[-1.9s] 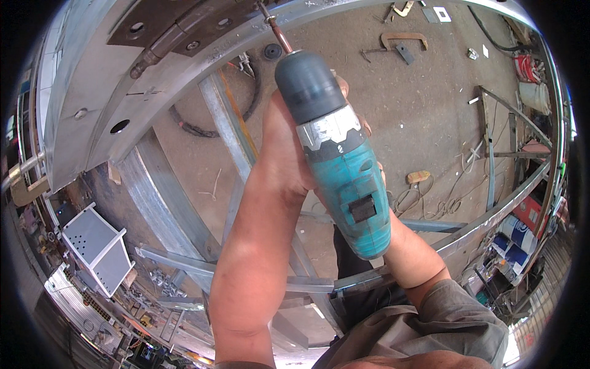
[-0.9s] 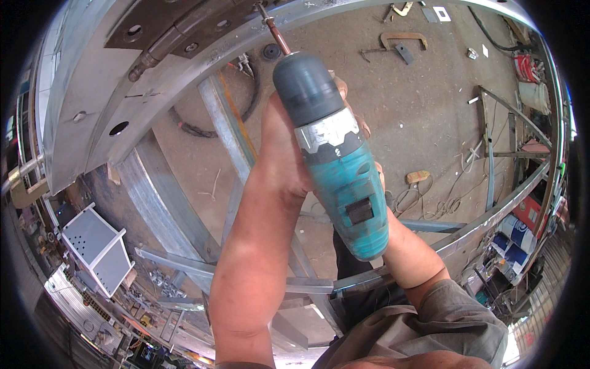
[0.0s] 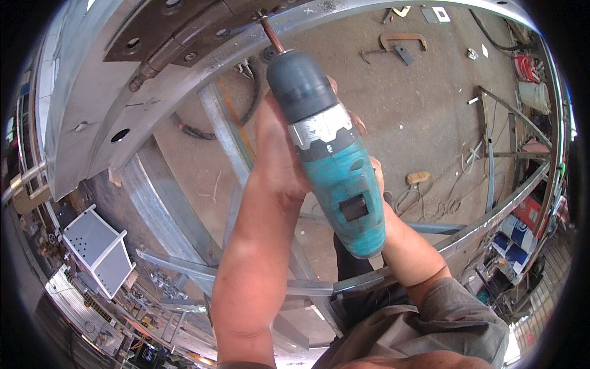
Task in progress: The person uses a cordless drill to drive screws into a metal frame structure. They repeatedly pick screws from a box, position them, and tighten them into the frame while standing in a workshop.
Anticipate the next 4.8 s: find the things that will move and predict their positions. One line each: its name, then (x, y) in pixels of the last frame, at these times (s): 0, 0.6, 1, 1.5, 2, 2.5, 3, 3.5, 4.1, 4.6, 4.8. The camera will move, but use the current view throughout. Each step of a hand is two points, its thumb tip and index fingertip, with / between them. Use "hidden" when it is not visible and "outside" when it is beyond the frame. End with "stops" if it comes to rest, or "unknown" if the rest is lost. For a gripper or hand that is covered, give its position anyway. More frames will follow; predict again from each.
teal cordless drill: (328, 154) (326, 149) (328, 149) (439, 201) (485, 296) (458, 298) (438, 318) outside outside outside (444, 359)
left hand: (286, 71)/(325, 87) (286, 72)/(319, 77) (289, 67)/(327, 81) (314, 66)/(335, 71) outside/(206, 347) (256, 353)/(243, 345) (229, 302)/(229, 296) (257, 362)/(261, 354) outside outside outside
right hand: (311, 181)/(317, 156) (309, 184)/(320, 153) (344, 162)/(350, 121) (432, 210)/(444, 185) (478, 309)/(489, 293) (459, 311)/(464, 299) (436, 333)/(442, 320) outside outside outside outside

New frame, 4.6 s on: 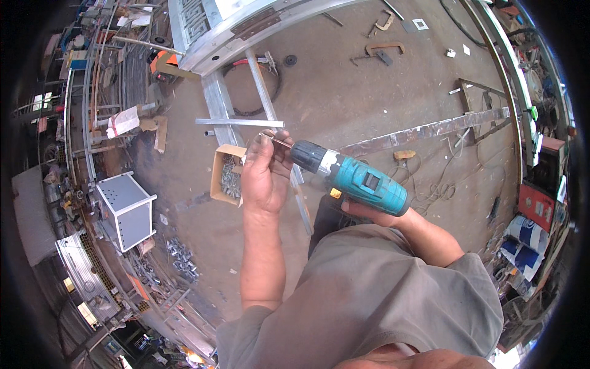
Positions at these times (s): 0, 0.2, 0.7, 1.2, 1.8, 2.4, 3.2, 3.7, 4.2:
teal cordless drill: (350, 175) (359, 164) (364, 95) (361, 89) (365, 86) (364, 89) (365, 85) stops
silver self-drilling screw: (266, 136) (277, 120) (312, 53) (318, 57) (329, 46) (325, 47) (333, 47) (334, 49) (325, 54)
left hand: (262, 139)/(268, 132) (273, 125)/(280, 118) (244, 24)/(224, 8) (239, 20)/(228, 7) (234, 17)/(228, 5) (239, 16)/(229, 4) (246, 21)/(238, 7) (246, 21)/(236, 7) (235, 18)/(225, 9)
right hand: (344, 208)/(339, 191) (347, 200)/(342, 178) (348, 118)/(343, 102) (348, 111)/(344, 97) (352, 110)/(349, 94) (351, 112)/(348, 97) (354, 107)/(352, 94) (354, 105)/(351, 92) (350, 107)/(347, 94)

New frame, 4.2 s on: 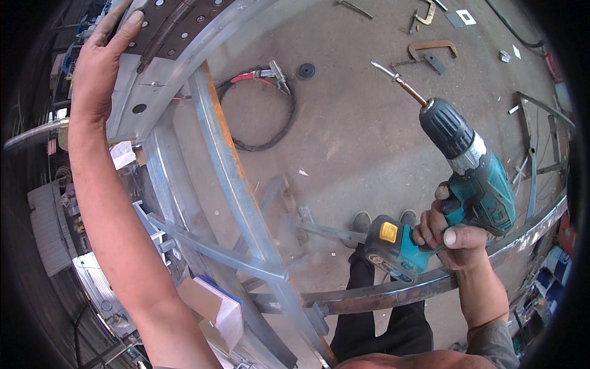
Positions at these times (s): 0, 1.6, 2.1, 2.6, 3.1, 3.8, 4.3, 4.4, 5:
teal cordless drill: (475, 175) (480, 190) (478, 184) (475, 183) (474, 183) (474, 181) (466, 177) (462, 177) (414, 181)
silver self-drilling screw: (385, 70) (383, 72) (392, 69) (388, 70) (388, 72) (388, 75) (379, 83) (374, 88) (346, 79)
left hand: (138, 17)/(131, 6) (129, 15)/(124, 2) (136, 11)/(123, 3) (136, 9)/(122, 2) (137, 10)/(123, 1) (138, 8)/outside (142, 5)/outside (140, 7)/outside (141, 35)/(131, 16)
right hand: (446, 239)/(437, 187) (443, 259)/(431, 206) (447, 250)/(435, 197) (445, 249)/(432, 198) (445, 248)/(431, 194) (444, 244)/(434, 195) (439, 243)/(429, 196) (435, 244)/(427, 197) (402, 234)/(392, 198)

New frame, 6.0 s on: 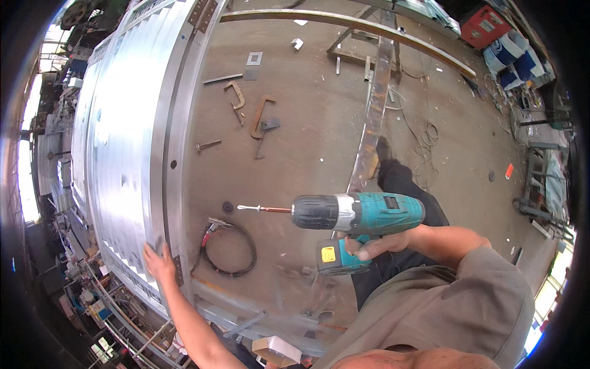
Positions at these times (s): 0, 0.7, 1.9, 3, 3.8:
teal cordless drill: (363, 215) (351, 112) (318, 193) (284, 246) (278, 252)
silver self-drilling screw: (249, 208) (255, 128) (255, 230) (255, 258) (249, 265)
left hand: (163, 245)/(143, 244) (169, 88)/(140, 92) (308, 257)/(299, 241) (248, 272)/(250, 263) (244, 269)/(247, 260)
right hand: (358, 258)/(346, 242) (355, 117)/(338, 114) (345, 220)/(324, 213) (308, 233)/(300, 232) (300, 250)/(295, 245)

